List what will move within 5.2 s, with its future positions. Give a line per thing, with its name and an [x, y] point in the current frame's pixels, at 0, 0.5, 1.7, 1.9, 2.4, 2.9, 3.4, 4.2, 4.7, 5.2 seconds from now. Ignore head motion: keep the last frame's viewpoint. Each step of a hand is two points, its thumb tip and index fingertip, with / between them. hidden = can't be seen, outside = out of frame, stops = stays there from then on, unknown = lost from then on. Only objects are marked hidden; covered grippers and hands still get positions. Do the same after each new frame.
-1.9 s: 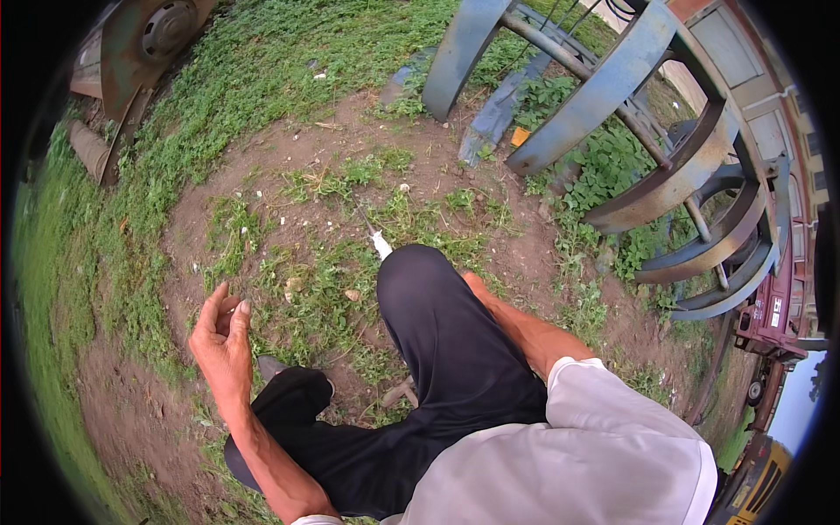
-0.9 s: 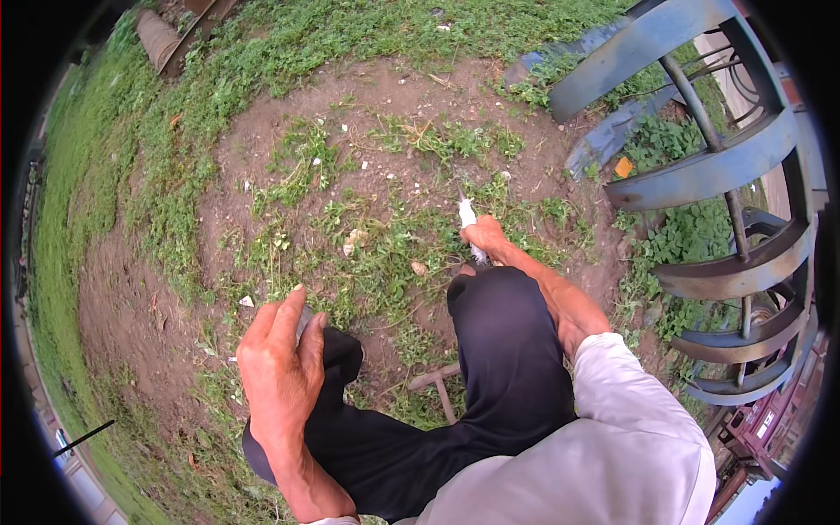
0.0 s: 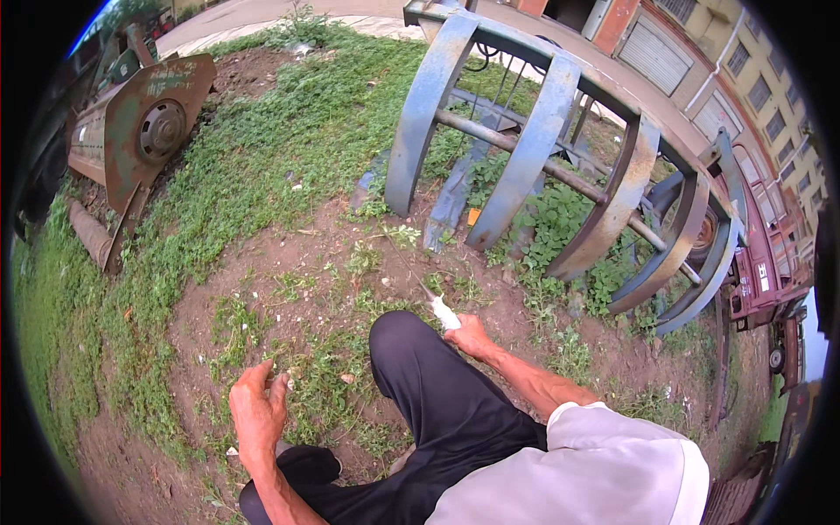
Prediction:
small hand hoe with white-wrapped handle: [430, 294] [308, 315] [247, 415] [238, 427] [241, 422] [260, 465] [237, 481] [193, 461] [247, 457] [183, 457]
left hand: [280, 381]/[268, 364] [254, 345]/[258, 328] [242, 346]/[263, 337] [248, 345]/[266, 339] [263, 342]/[259, 333] [260, 350]/[248, 339] [261, 367]/[243, 352] [207, 458]/[184, 451] [216, 454]/[185, 445] [206, 464]/[184, 456]
right hand: [446, 335]/[452, 331] [362, 346]/[365, 324] [332, 414]/[331, 395] [329, 419]/[331, 403] [333, 379]/[336, 390] [330, 405]/[338, 405] [319, 432]/[317, 419] [232, 446]/[231, 438] [306, 418]/[299, 406] [220, 440]/[220, 430]

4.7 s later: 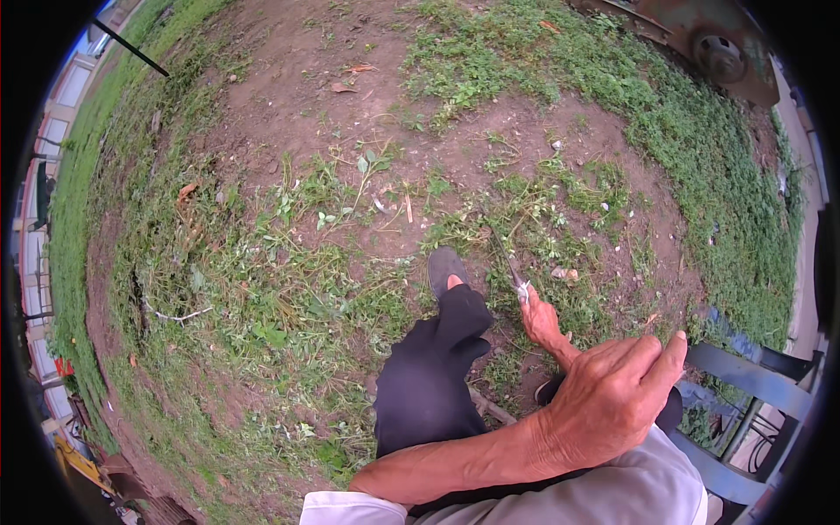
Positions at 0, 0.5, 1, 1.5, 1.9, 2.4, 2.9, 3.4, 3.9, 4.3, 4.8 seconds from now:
small hand hoe with white-wrapped handle: [513, 272] [453, 150] [505, 274] [458, 247] [461, 221] [504, 189] [481, 179] [517, 183] [533, 182] [557, 123] [525, 237]
left hand: [661, 375]/[678, 328] [649, 360]/[657, 314] [654, 373]/[669, 327] [652, 363]/[663, 319] [638, 362]/[653, 320] [631, 355]/[644, 311] [629, 362]/[642, 319] [629, 355]/[639, 312] [632, 362]/[643, 322] [623, 357]/[632, 307] [628, 369]/[640, 328]
right hand: [520, 296]/[527, 281] [457, 174]/[466, 171] [514, 297]/[521, 284] [470, 271]/[478, 259] [478, 245]/[482, 234] [511, 213]/[518, 216] [494, 203]/[499, 201] [525, 204]/[531, 208] [540, 203]/[541, 203] [544, 141]/[550, 146] [524, 259]/[533, 249]

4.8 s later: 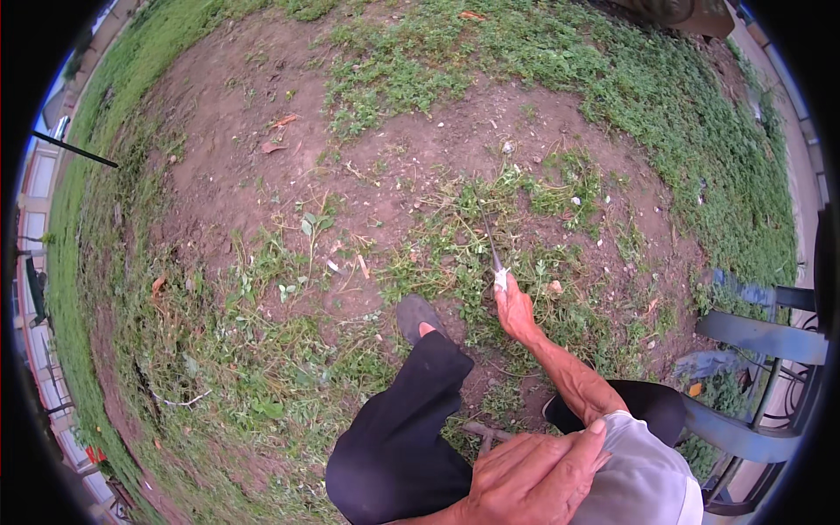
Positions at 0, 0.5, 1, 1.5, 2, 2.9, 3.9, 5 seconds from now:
small hand hoe with white-wrapped handle: [495, 257] [477, 119] [481, 227] [439, 160] [443, 174] [452, 213] [417, 137] [365, 193]
left hand: [596, 455]/[603, 423] [580, 428]/[584, 379] [579, 437]/[583, 398] [568, 430]/[569, 382] [566, 445]/[566, 404] [554, 456]/[546, 416] [546, 451]/[536, 412] [535, 444]/[520, 408]
right hand: [498, 282]/[508, 267] [472, 141]/[483, 145] [490, 251]/[497, 239] [438, 189]/[449, 189] [452, 204]/[458, 198] [460, 240]/[466, 228] [416, 163]/[426, 162] [372, 222]/[383, 217]

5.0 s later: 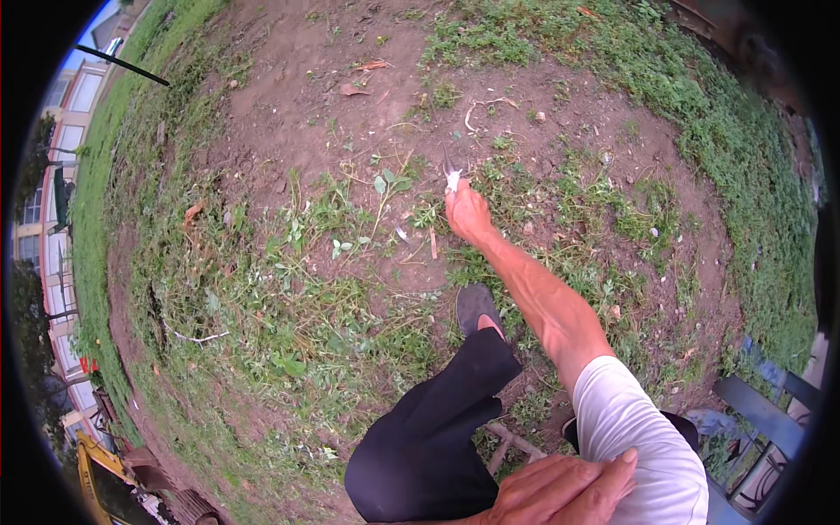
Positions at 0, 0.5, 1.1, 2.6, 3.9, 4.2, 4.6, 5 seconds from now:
small hand hoe with white-wrapped handle: [446, 164] [478, 285] [584, 323] [713, 459] [689, 485] [668, 471] [673, 478] [673, 466]
left hand: [617, 483]/[630, 454] [632, 498]/[650, 470] [651, 473]/[664, 457] outside/[658, 514] [698, 481]/[695, 463] [675, 473]/[673, 459] [679, 485]/[676, 473] [681, 482]/[674, 476]
right hand: [448, 197]/[459, 194] [492, 315]/[500, 306] [573, 352]/[580, 351] [687, 487]/[684, 472] outside/[651, 504] [609, 520]/[628, 484] [609, 518]/[626, 488] [603, 504]/[618, 484]

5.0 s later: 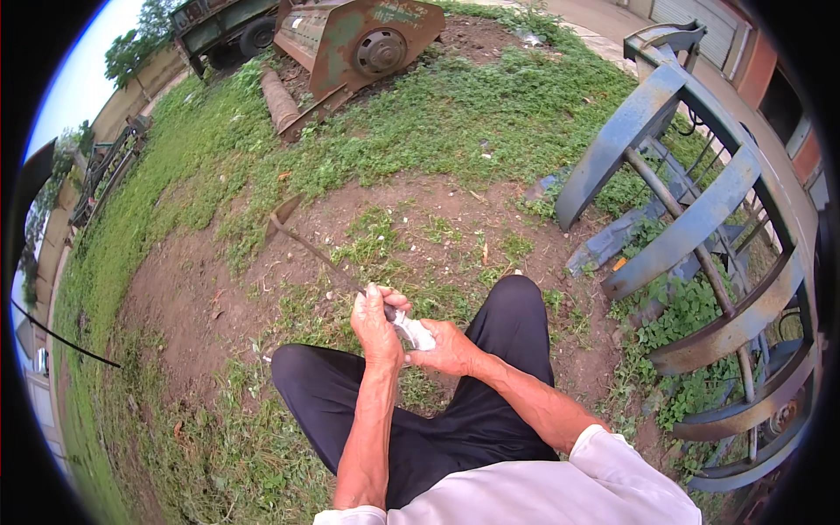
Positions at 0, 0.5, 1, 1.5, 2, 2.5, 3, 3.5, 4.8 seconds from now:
small hand hoe with white-wrapped handle: [366, 291] [387, 291] [390, 288] [364, 298] [380, 287] [371, 296] [361, 296] [364, 300] [419, 322]
left hand: [367, 287]/[382, 293] [390, 283]/[406, 289] [395, 284]/[410, 290] [340, 290]/[371, 285] [356, 281]/[388, 292] [350, 292]/[382, 303] [335, 289]/[368, 295] [344, 291]/[375, 302] [411, 360]/[411, 350]
right hand: [405, 361]/[413, 344] [415, 355]/[419, 340] [415, 354]/[423, 342] [408, 356]/[420, 340] [409, 350]/[420, 335] [407, 367]/[409, 353] [408, 353]/[411, 328] [407, 366]/[407, 353] [426, 288]/[403, 299]

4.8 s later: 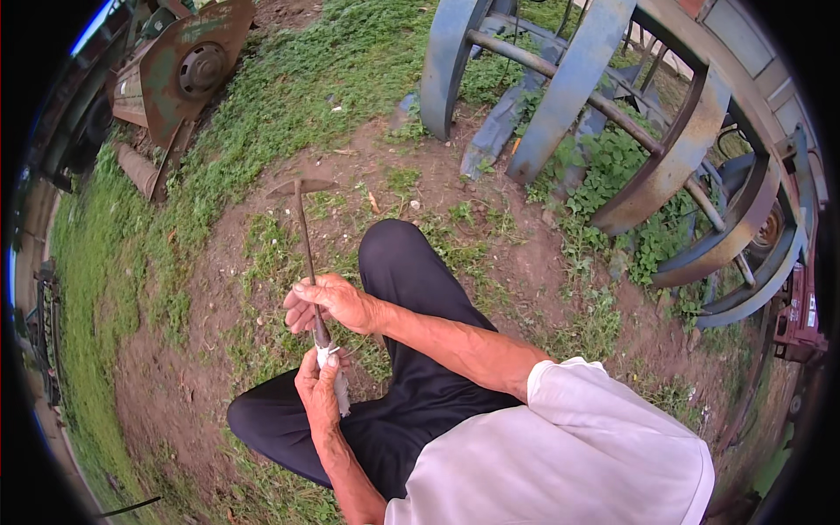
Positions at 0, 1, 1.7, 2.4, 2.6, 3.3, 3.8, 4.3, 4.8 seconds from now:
small hand hoe with white-wrapped handle: [318, 318] [329, 307] [323, 287] [350, 250] [350, 252] [402, 254] [439, 239] [457, 239] [475, 229]
left hand: [332, 357]/[331, 345] [374, 359]/[367, 346] [366, 340]/[354, 338] [371, 330]/[364, 307] [357, 313]/[361, 308] [387, 308]/[382, 325] [357, 286]/[357, 293] [358, 241]/[360, 239] unknown
right hand: [299, 286]/[291, 306] [305, 264]/[302, 295] [305, 263]/[299, 286] [338, 285]/[342, 274] [344, 284]/[347, 276] [383, 292]/[391, 282] [436, 282]/[443, 260] [449, 283]/[459, 262] [458, 272]/[464, 256]

